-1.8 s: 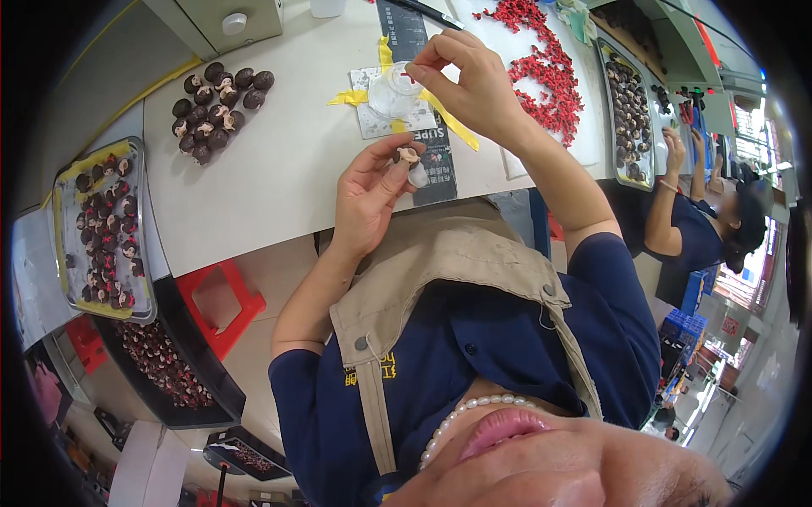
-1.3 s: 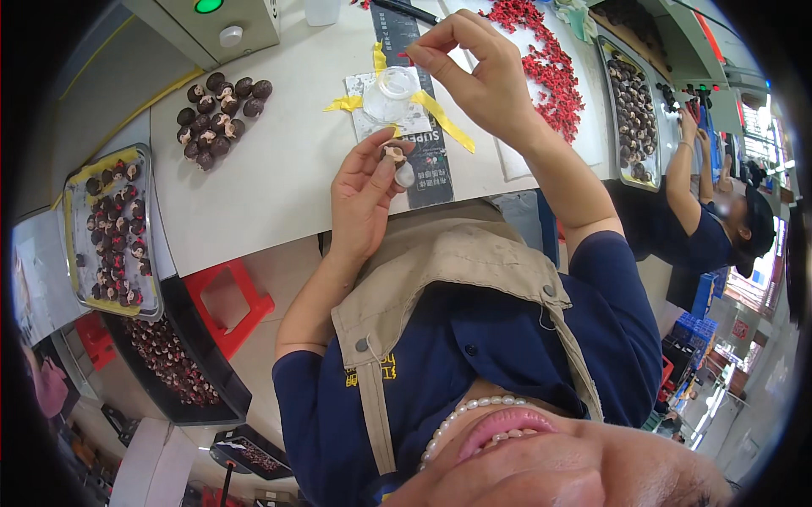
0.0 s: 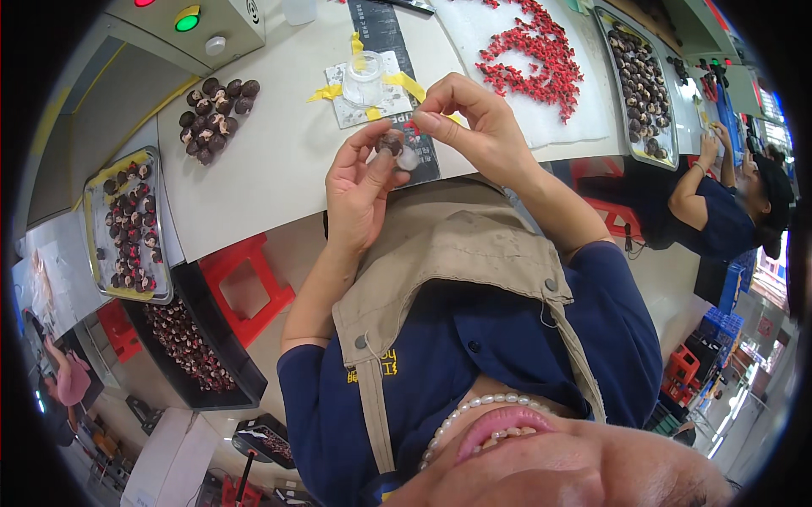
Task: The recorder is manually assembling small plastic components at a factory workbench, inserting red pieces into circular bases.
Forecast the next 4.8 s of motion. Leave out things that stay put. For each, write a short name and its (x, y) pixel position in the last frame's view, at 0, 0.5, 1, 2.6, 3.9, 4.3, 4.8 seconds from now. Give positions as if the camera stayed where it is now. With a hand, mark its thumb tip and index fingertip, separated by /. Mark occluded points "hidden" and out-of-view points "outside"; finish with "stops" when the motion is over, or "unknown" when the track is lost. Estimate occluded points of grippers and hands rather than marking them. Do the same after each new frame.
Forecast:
small brown-haired doll figurine: (396, 147) (405, 155) (404, 151) (415, 146) hidden hidden hidden
small brown-haired doll figurine: hidden hidden hidden hidden (176, 85) (328, 139) (355, 140)
tiny red plastic bow: (411, 124) (407, 142) (408, 146) hidden hidden hidden hidden
left hand: (384, 150)/(384, 123) (404, 162)/(396, 133) (404, 157)/(393, 127) (388, 142)/(409, 128) (193, 83)/(189, 72) (341, 144)/(327, 120) (358, 146)/(355, 119)
right hand: (421, 122)/(424, 119) (419, 137)/(423, 133) (422, 142)/(425, 136) (464, 154)/(475, 126) (458, 70)/(451, 62) (397, 58)/(392, 55) (380, 60)/(387, 50)

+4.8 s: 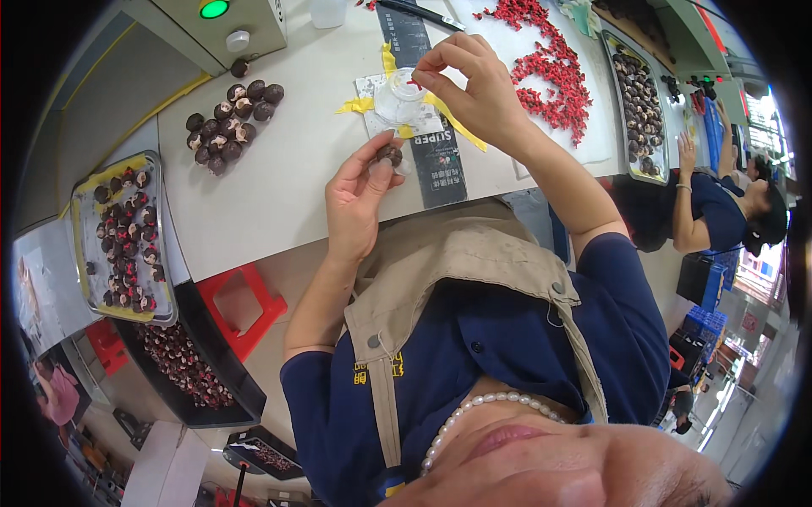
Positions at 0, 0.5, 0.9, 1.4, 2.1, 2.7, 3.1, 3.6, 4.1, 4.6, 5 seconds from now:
small brown-haired doll figurine: (388, 158) (400, 157) (416, 147) (424, 152) (417, 151) (125, 255) hidden hidden hidden hidden hidden
small brown-haired doll figurine: (239, 68) (239, 68) (239, 68) (239, 68) (239, 68) (239, 68) (251, 81) (273, 104) (427, 155) (409, 162) (408, 164)
tiny red plastic bow: (414, 84) (406, 80) (430, 131) (432, 148) hidden hidden hidden hidden hidden hidden hidden
left hand: (393, 165)/(387, 136) (395, 160)/(393, 132) (412, 152)/(405, 123) (421, 157)/(413, 129) (418, 161)/(408, 134) (129, 234)/(117, 241) (236, 77)/(213, 70) (263, 111)/(247, 84) (418, 156)/(420, 120) (403, 163)/(405, 138) (398, 163)/(406, 137)
right hand: (421, 78)/(427, 69) (417, 76)/(420, 73) (441, 127)/(445, 118) (445, 135)/(451, 128) (426, 147)/(442, 143) (511, 113)/(521, 110) (527, 111)/(530, 108) (538, 124)/(539, 117) (538, 122)/(535, 116) (450, 90)/(439, 83) (416, 77)/(423, 72)

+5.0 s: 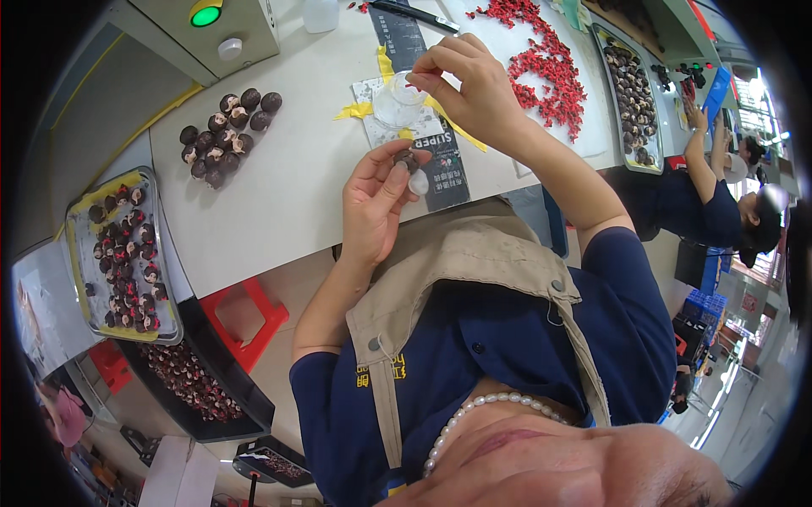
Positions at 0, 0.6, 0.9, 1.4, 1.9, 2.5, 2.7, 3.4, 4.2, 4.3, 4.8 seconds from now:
small brown-haired doll figurine: (410, 169) (415, 146) (432, 153) (434, 149) (434, 144) (151, 197) (110, 265) hidden hidden hidden hidden
small brown-haired doll figurine: hidden hidden hidden hidden hidden hidden hidden (261, 80) (406, 165) (405, 162) (420, 140)
tiny red plastic bow: (407, 84) (433, 129) (441, 143) (435, 141) (430, 139) hidden hidden hidden hidden hidden hidden
tiny red plastic bow: hidden hidden hidden hidden hidden hidden hidden hidden (414, 87) (417, 93) (434, 127)
left hand: (402, 168)/(407, 141) (412, 150)/(407, 122) (430, 153)/(422, 125) (435, 157)/(422, 129) (416, 135)/(440, 126) (157, 208)/(148, 197) (116, 251)/(101, 253) (256, 85)/(251, 59) (394, 164)/(397, 138) (394, 162)/(396, 136) (410, 141)/(407, 117)
right hand: (415, 80)/(422, 75) (439, 118)/(447, 115) (447, 133)/(454, 128) (446, 136)/(466, 134) (429, 160)/(446, 129) (505, 121)/(515, 113) (510, 102)/(516, 102) (506, 96)/(503, 90) (412, 75)/(413, 74) (407, 78)/(410, 76) (443, 118)/(449, 115)

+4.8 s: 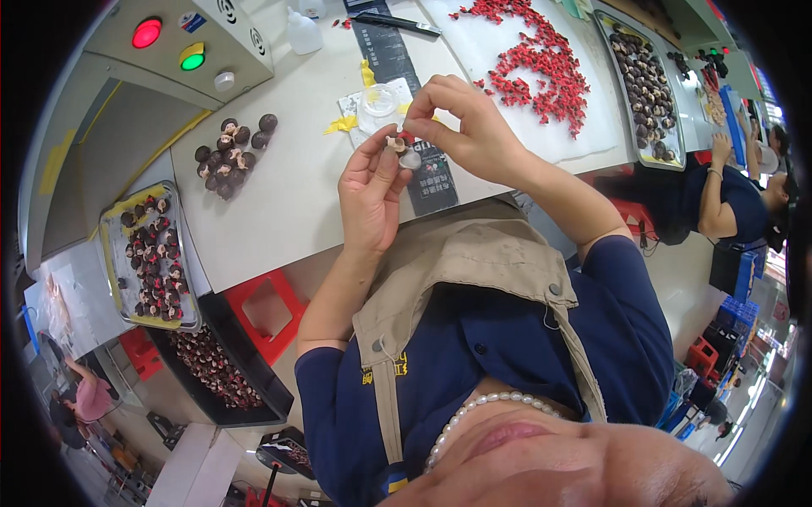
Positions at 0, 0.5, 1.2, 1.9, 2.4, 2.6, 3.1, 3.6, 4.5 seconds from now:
small brown-haired doll figurine: (401, 148) (412, 150) (409, 155) (419, 159) (414, 157) (422, 149) (445, 158) (296, 192) hidden
tiny red plastic bow: (406, 136) (420, 133) (414, 147) (423, 149) (416, 147) (414, 147) hidden hidden hidden
left hand: (389, 150)/(388, 127) (402, 154)/(396, 125) (409, 162)/(399, 132) (416, 162)/(404, 132) (406, 160)/(402, 132) (396, 147)/(418, 126) (411, 150)/(442, 138) (256, 194)/(267, 170) (233, 114)/(231, 104)
right hand: (413, 126)/(420, 123) (430, 126)/(436, 121) (422, 139)/(431, 135) (432, 143)/(441, 136) (421, 154)/(432, 146) (420, 158)/(430, 138) (435, 179)/(447, 132) (502, 116)/(504, 113) (494, 84)/(498, 81)

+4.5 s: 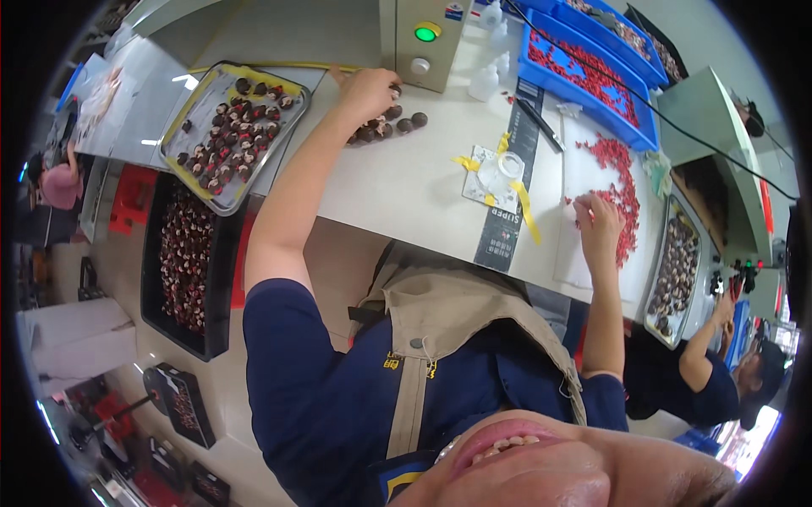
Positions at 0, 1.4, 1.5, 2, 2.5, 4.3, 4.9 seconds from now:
small brown-haired doll figurine: hidden (372, 145) (371, 147) (363, 142) (360, 143) (357, 154) (492, 206)
left hand: (392, 90)/(394, 83) (379, 151)/(373, 135) (379, 153)/(371, 139) (373, 142)/(362, 128) (369, 148)/(360, 135) (371, 158)/(360, 139) (480, 208)/(489, 185)
right hand: (576, 205)/(580, 205) (600, 215)/(602, 207) (597, 214)/(598, 205) (601, 211)/(604, 205) (606, 214)/(607, 206) (588, 216)/(596, 210) (591, 213)/(597, 205)

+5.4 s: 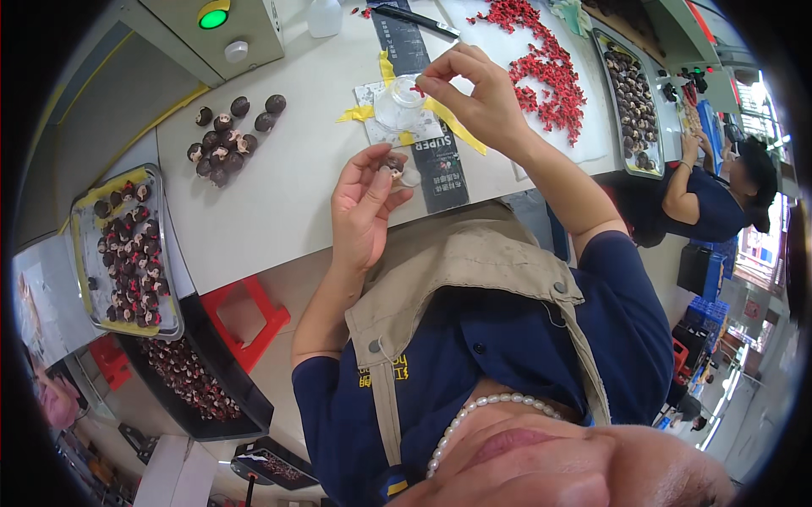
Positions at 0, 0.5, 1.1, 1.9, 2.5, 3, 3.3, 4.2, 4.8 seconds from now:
small brown-haired doll figurine: (397, 170) (397, 170) (408, 147) (427, 154) (432, 152) (462, 160) (443, 156) hidden hidden
tiny red plastic bow: (417, 89) (407, 89) (419, 100) (437, 150) (441, 152) hidden hidden hidden hidden
left hand: (385, 172)/(386, 147) (387, 172)/(389, 148) (397, 154)/(396, 128) (422, 157)/(417, 131) (436, 160)/(425, 133) (451, 149)/(471, 142) (420, 158)/(429, 136) (280, 108)/(268, 83) (365, 148)/(362, 122)
right hand: (422, 86)/(429, 80) (416, 87)/(422, 84) (425, 97)/(429, 90) (448, 143)/(454, 138) (446, 148)/(459, 145) (459, 170)/(468, 142) (490, 167)/(504, 137) (510, 93)/(505, 81) (476, 103)/(466, 93)

